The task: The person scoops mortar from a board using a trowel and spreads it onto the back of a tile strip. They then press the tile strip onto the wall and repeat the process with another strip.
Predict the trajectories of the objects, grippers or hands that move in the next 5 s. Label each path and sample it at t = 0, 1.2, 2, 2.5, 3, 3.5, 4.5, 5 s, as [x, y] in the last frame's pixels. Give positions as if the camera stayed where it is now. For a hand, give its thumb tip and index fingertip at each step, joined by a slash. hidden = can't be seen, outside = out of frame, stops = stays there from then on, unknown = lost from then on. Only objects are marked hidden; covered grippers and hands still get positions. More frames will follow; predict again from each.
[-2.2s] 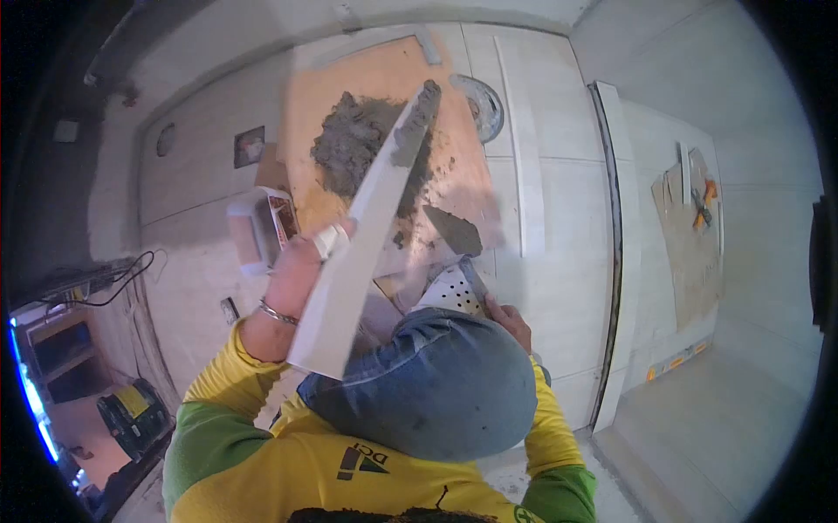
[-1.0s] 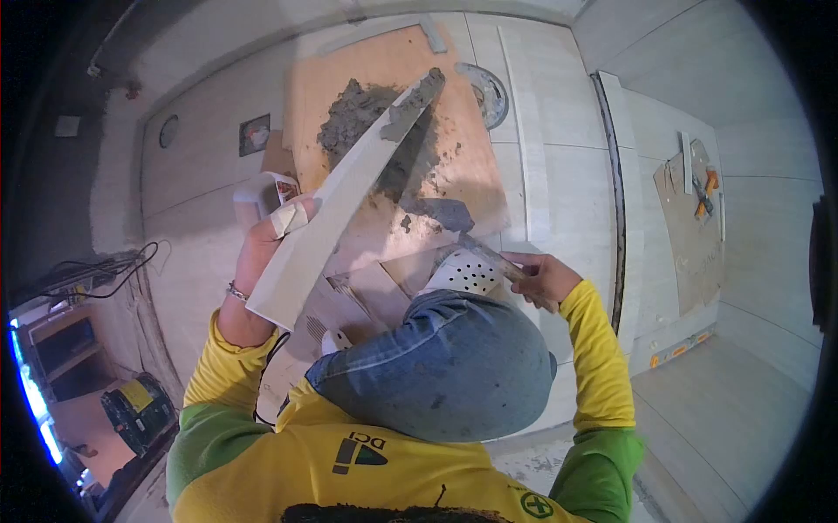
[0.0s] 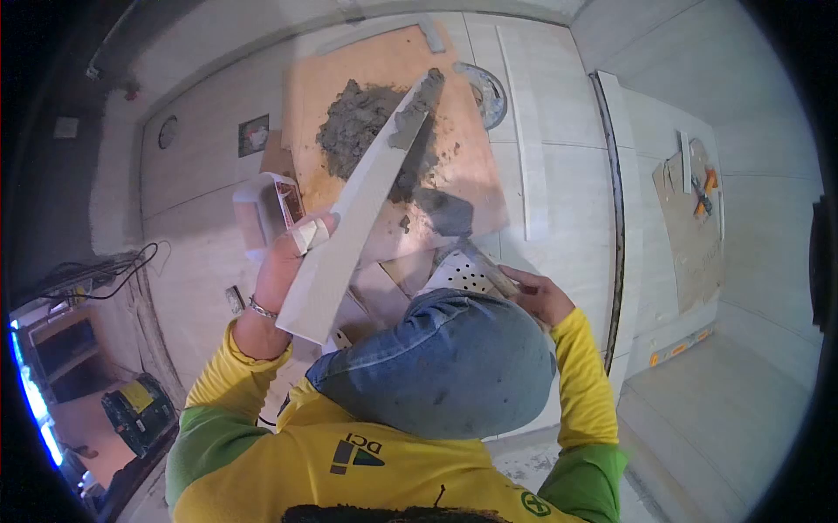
long white tile strip: [369, 187] [420, 187] [331, 153] [320, 166] [325, 172] [329, 178] [361, 175] [447, 179]
wooden-handled trowel: [461, 235] [500, 216] [448, 188] [419, 171] [478, 206] [452, 214] [473, 207] [558, 225]
left hand: [323, 216]/[344, 213] [388, 233]/[411, 226] [233, 167]/[285, 148] [231, 188]/[267, 171] [249, 190]/[281, 182] [250, 198]/[286, 186] [290, 219]/[321, 206] [427, 230]/[460, 207]
right hand: [511, 300]/[502, 267] [512, 306]/[522, 266] [493, 254]/[485, 222] [483, 216]/[457, 192] [525, 270]/[513, 234] [495, 275]/[483, 243] [503, 289]/[505, 254] [571, 329]/[582, 290]

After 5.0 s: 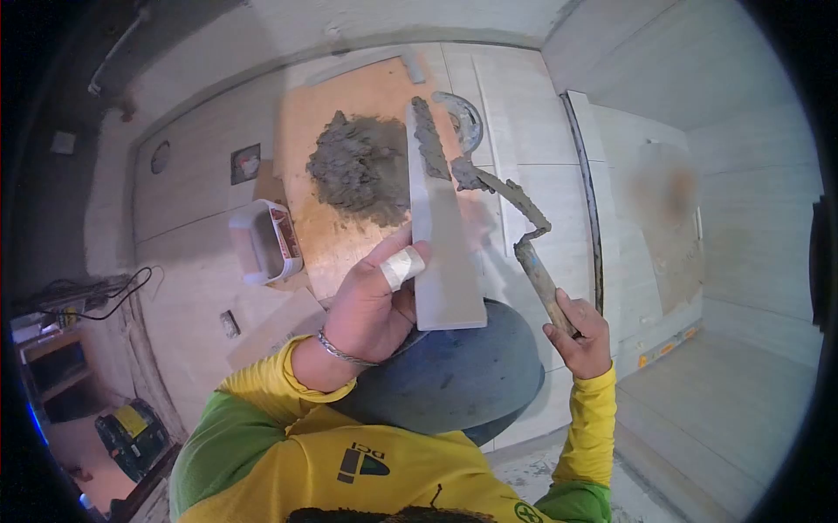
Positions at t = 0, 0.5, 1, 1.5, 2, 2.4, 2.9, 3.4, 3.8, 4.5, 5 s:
long white tile strip: [433, 196] [450, 201] [474, 198] [461, 198] [450, 200] [452, 195] [450, 193] [453, 192] [454, 193] [453, 195] [472, 197]
wooden-handled trowel: [532, 234] [543, 253] [524, 231] [455, 225] [392, 222] [393, 236] [396, 179] [399, 172] [407, 206] [402, 206] [555, 255]
left hand: [420, 237]/[444, 220] [442, 247]/[459, 222] [463, 235]/[478, 214] [460, 238]/[475, 215] [457, 243]/[471, 218] [463, 241]/[474, 219] [458, 242]/[470, 219] [462, 241]/[473, 218] [465, 240]/[479, 216] [461, 241]/[473, 217] [472, 237]/[486, 213]
right hand: [552, 327]/[558, 289] [584, 340]/[582, 304] [510, 325]/[521, 295] [520, 318]/[522, 288] [453, 282]/[442, 251] [452, 274]/[442, 242] [455, 274]/[447, 241] [450, 257]/[449, 222] [453, 256]/[455, 220] [454, 268]/[455, 234] [578, 345]/[577, 306]

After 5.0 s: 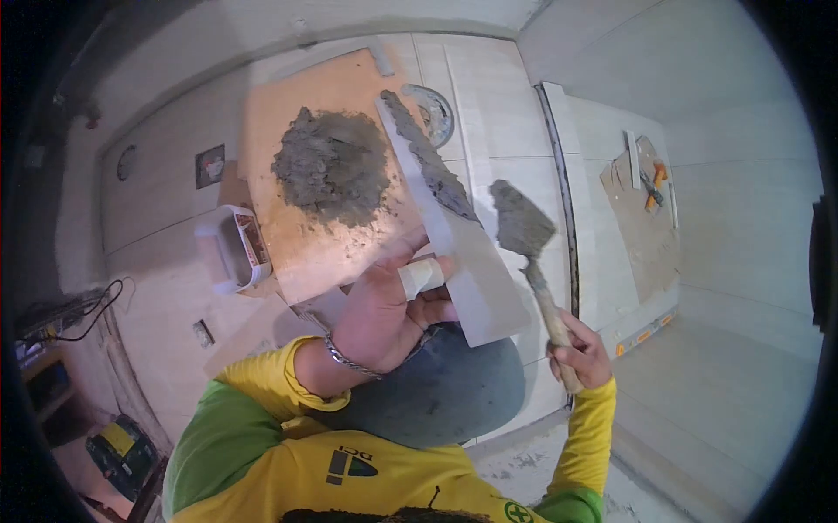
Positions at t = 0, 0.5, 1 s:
wooden-handled trowel: [532, 258] [556, 290] [594, 291]
right hand: [557, 350]/[555, 309] [578, 407]/[588, 363] [586, 413]/[604, 373]

